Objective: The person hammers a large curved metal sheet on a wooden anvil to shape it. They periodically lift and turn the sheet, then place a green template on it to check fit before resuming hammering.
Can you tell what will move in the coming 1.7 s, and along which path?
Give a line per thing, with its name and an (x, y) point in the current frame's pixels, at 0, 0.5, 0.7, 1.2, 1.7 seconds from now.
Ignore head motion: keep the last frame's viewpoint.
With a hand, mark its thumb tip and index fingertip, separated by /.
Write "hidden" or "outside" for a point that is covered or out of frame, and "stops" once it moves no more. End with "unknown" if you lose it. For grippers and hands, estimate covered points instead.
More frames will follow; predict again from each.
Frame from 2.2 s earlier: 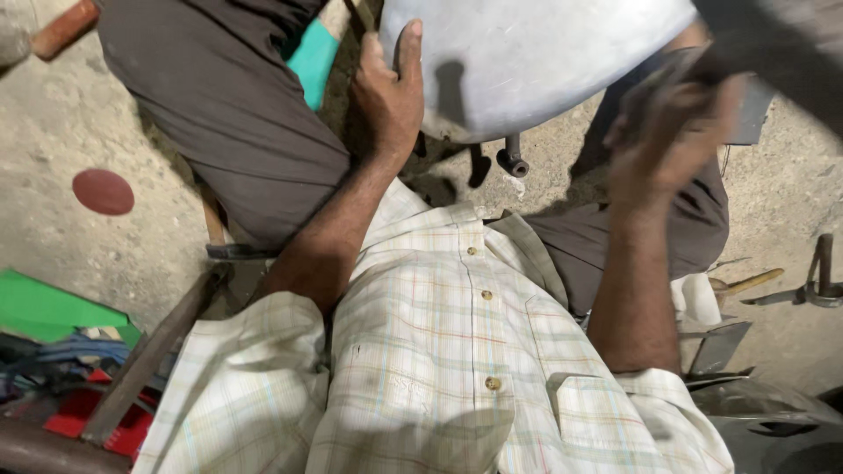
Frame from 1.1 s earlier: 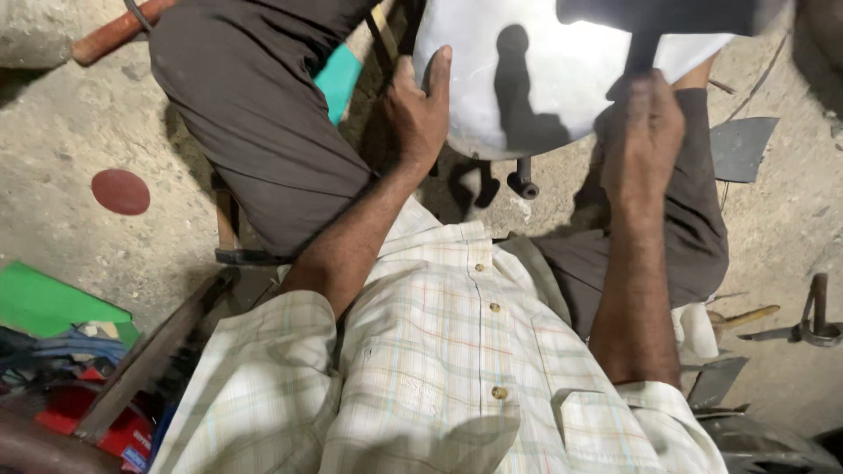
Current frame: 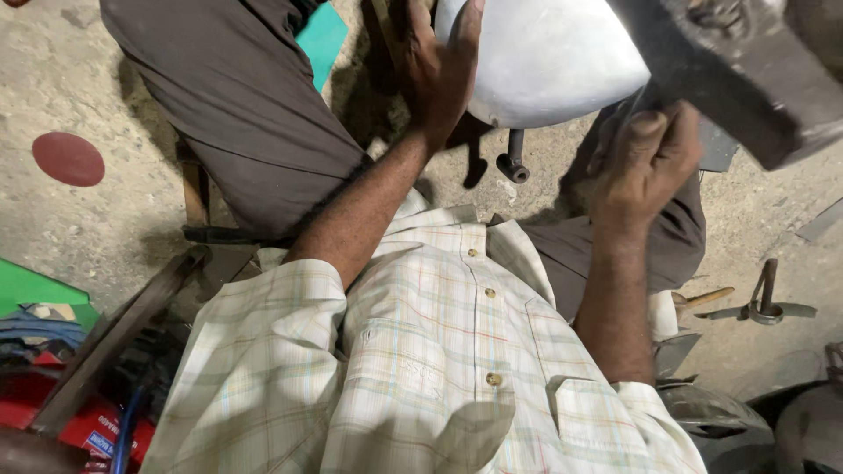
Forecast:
hammer: (705, 72) (672, 63) (659, 32) (722, 55) (733, 131)
left hand: (472, 15)/outside (473, 7)/outside (475, 6)/outside outside outside
right hand: (642, 117)/(615, 105) (624, 103)/(606, 90) (647, 72)/(622, 77) (637, 122)/(613, 109) (641, 172)/(619, 150)

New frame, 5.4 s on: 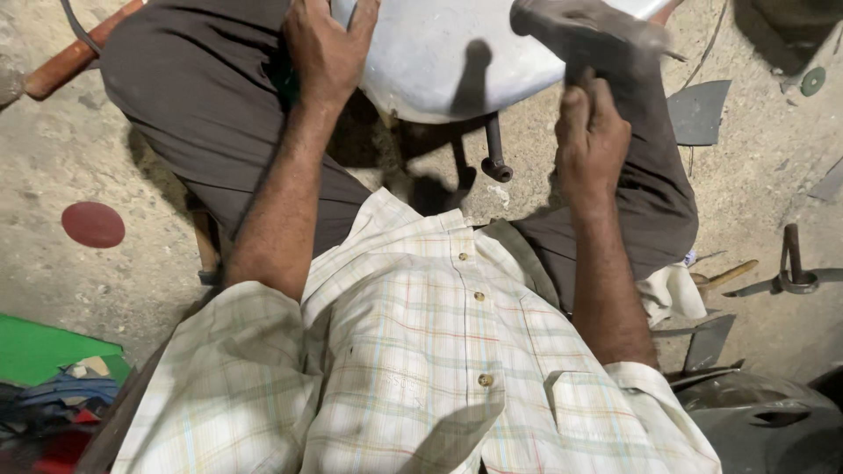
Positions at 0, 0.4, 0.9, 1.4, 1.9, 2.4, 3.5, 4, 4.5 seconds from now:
curved metal sheet: (448, 46) (462, 58) (464, 46) outside outside outside outside outside outside
hammer: (593, 46) (614, 64) (579, 26) (520, 68) (553, 66) (564, 64) (528, 34) (726, 97) hidden
left hand: outside (399, 59)/(370, 75) (401, 75)/(373, 97) (385, 36)/(356, 19) (389, 18)/(343, 2) (385, 34)/(340, 23) (341, 49)/(289, 33) (346, 49)/outside (513, 112)/(505, 38)
right hand: (576, 83)/(565, 99) (586, 102)/(559, 113) (559, 70)/(553, 63) (506, 106)/(532, 99) (534, 119)/(539, 105) (548, 99)/(540, 104) (521, 81)/(518, 101) (672, 147)/(678, 141) (651, 181)/(657, 189)

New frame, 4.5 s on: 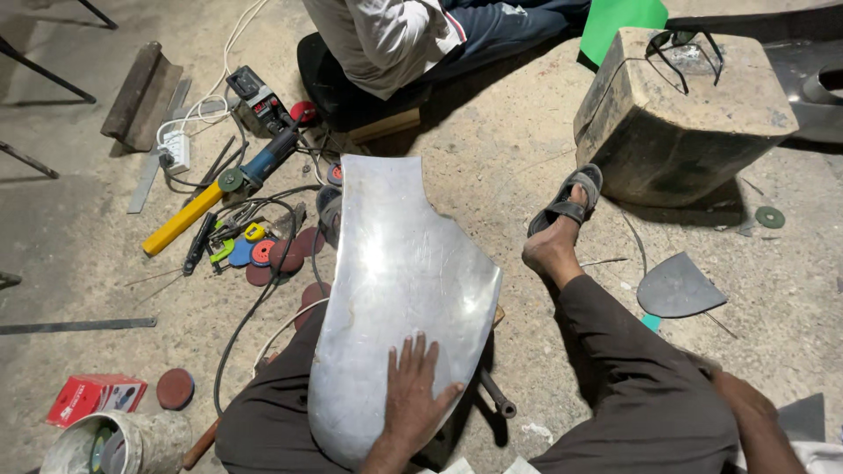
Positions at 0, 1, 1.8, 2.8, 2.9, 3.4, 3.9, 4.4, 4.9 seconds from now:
curved metal sheet: (402, 296) (385, 299) (387, 294) (389, 296) (387, 297) (381, 301) (378, 308) (379, 308) (386, 311)
left hand: (463, 386)/(433, 341) (408, 376)/(374, 335) (439, 425)/(427, 371) (423, 425)/(419, 372) (423, 426)/(419, 373) (429, 430)/(414, 377) stops
right hand: (691, 380)/(715, 385) (610, 336)/(636, 319) (612, 338)/(638, 327) (609, 338)/(634, 325) (607, 340)/(634, 323) (533, 263)/(538, 237) (553, 150)/(535, 143) (598, 177)/(553, 181) (618, 257)/(594, 257)

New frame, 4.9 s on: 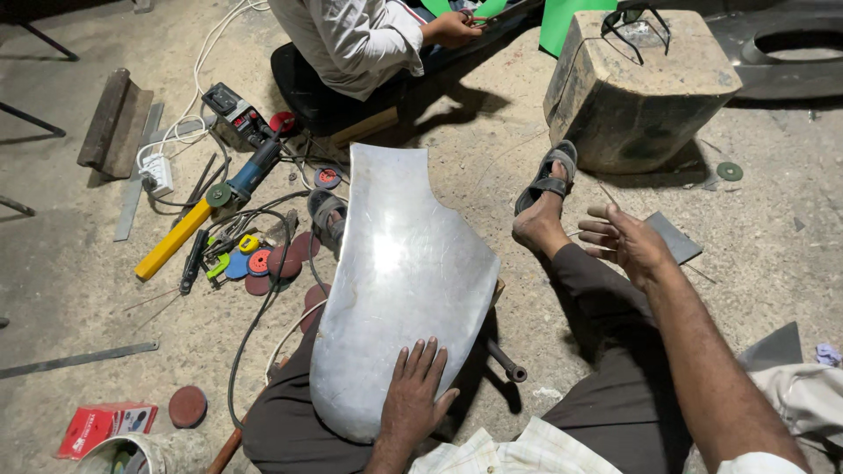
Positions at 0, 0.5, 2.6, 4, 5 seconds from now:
long green template: (485, 9) (485, 9) (419, 57) (255, 442) (348, 315)
left hand: (457, 394)/(441, 349) (459, 388)/(445, 346) (470, 386)/(456, 356) outside (296, 385)/(293, 361)
right hand: (613, 205)/(590, 211) (599, 288)/(612, 272) outside outside/(323, 467) (492, 251)/(456, 226)

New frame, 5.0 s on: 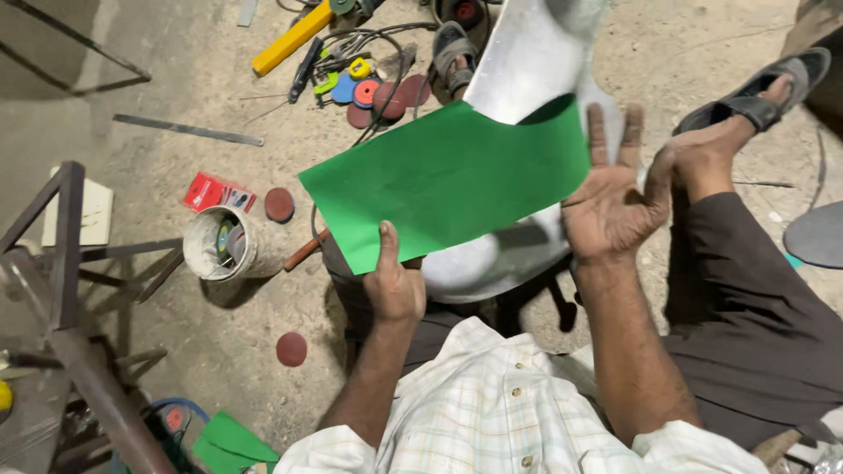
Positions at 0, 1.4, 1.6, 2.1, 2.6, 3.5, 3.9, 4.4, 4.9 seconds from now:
long green template: (454, 178) (549, 236) (547, 238) (557, 241) (592, 238) (635, 231) (628, 238) (638, 230) (638, 230)
left hand: (385, 228)/(387, 204) (408, 304)/(406, 302) (406, 309)/(403, 306) (413, 324)/(416, 317) (468, 350)/(468, 344) (483, 317)/(482, 330) (461, 267)/(462, 278) (460, 235)/(464, 238) (457, 237)/(461, 242)
right hand: (677, 163)/(638, 113) (664, 195)/(771, 159) (658, 194)/(698, 172) (676, 175)/(698, 167) (721, 141)/(730, 129) (787, 155)/(792, 148) (789, 207)/(781, 211) (805, 216)/(795, 217) (796, 210)/(788, 215)

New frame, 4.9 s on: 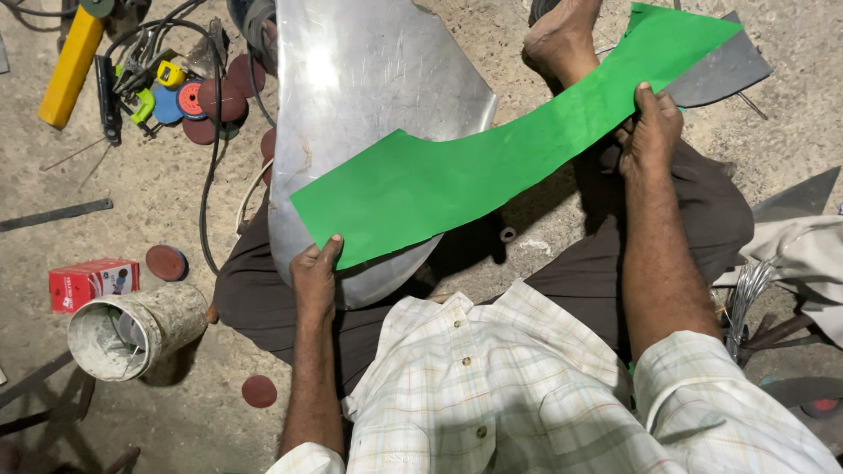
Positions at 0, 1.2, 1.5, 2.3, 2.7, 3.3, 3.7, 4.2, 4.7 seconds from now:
long green template: (507, 158) (360, 180) (365, 174) (363, 166) (364, 162) (368, 163) (359, 158) (370, 173) (379, 170)
left hand: (336, 239)/(345, 240) (386, 270)/(362, 227) (402, 255)/(373, 213) (390, 242)/(367, 209) (382, 197)/(361, 165) (383, 197)/(363, 164) (379, 185)/(356, 152) (381, 148)/(358, 68) (391, 127)/(362, 38)
right hand: (644, 76)/(639, 83) (374, 60)/outside (379, 158)/(379, 109) (405, 182)/(396, 156) (404, 185)/(396, 156) (430, 131)/(408, 118) (389, 87)/(384, 74) outside outside

